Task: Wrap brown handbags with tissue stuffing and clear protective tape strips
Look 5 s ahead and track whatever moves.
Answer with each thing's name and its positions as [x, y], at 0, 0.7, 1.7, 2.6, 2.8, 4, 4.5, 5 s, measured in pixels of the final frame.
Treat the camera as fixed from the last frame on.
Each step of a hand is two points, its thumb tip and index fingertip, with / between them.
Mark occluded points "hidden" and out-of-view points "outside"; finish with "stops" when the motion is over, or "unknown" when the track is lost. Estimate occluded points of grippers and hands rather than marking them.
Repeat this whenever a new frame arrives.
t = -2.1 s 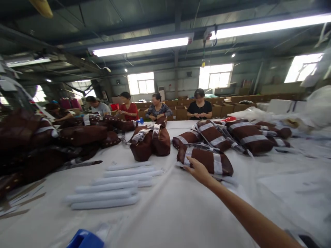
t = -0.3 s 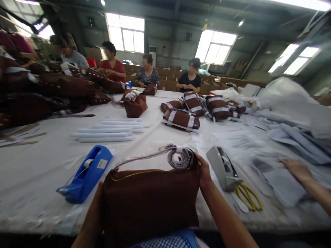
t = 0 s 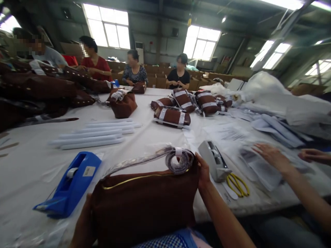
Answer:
brown handbag with gold zipper and coiled strap: [145, 205] [149, 194] [165, 202] [151, 168] [142, 166] [143, 167] [148, 179] [147, 180]
left hand: [92, 188]/[105, 182] [102, 182]/[109, 174] [104, 198]/[109, 179] [125, 176]/[118, 170] [119, 165]/[106, 161] [136, 189]/[146, 185] [134, 209]/[150, 194] [141, 207]/[151, 198]
right hand: [193, 154]/[185, 154] [206, 151]/[186, 151] [204, 165]/[203, 162] [171, 158]/[173, 146] [166, 175]/[165, 162] [161, 181]/[155, 182] [168, 203]/[159, 195] [148, 194]/[141, 179]

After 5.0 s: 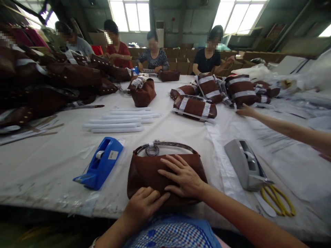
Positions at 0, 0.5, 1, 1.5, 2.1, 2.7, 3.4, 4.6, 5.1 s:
brown handbag with gold zipper and coiled strap: [165, 176] [165, 177] [166, 174] [164, 172] [162, 169] [163, 167] [162, 165] [157, 160] [160, 155]
left hand: [159, 201]/[169, 194] [158, 197]/[169, 192] [157, 198]/[169, 193] [154, 193]/[167, 190] [161, 190]/[169, 177] [177, 180]/[190, 174] [179, 192]/[192, 183] [167, 167]/[179, 158] [149, 175]/[148, 161]
right hand: [166, 190]/[159, 173] [173, 201]/[168, 190] [187, 196]/[178, 195] [193, 187]/[186, 186] [192, 179]/[185, 177] [198, 181]/[192, 177] [195, 174]/[189, 173] [184, 180]/[180, 171] [177, 177]/[187, 155]

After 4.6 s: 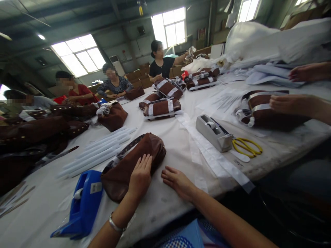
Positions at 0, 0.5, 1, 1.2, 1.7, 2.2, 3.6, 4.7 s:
brown handbag with gold zipper and coiled strap: [133, 167] [118, 156] [157, 169] [156, 169] [155, 170] [155, 174] [147, 181] [154, 173]
left hand: [147, 168]/[154, 154] [114, 179]/[113, 168] [126, 201]/[127, 196] [123, 187]/[124, 182] [129, 182]/[130, 180] [129, 181]/[134, 179] [122, 186]/[129, 185] [147, 193]/[144, 177]
right hand: [165, 171]/[164, 166] [141, 168]/[139, 144] [152, 182]/[144, 173] [136, 188]/[133, 175] [132, 176]/[134, 178] [132, 177]/[134, 177] [128, 192]/[128, 189] [182, 177]/[171, 162]

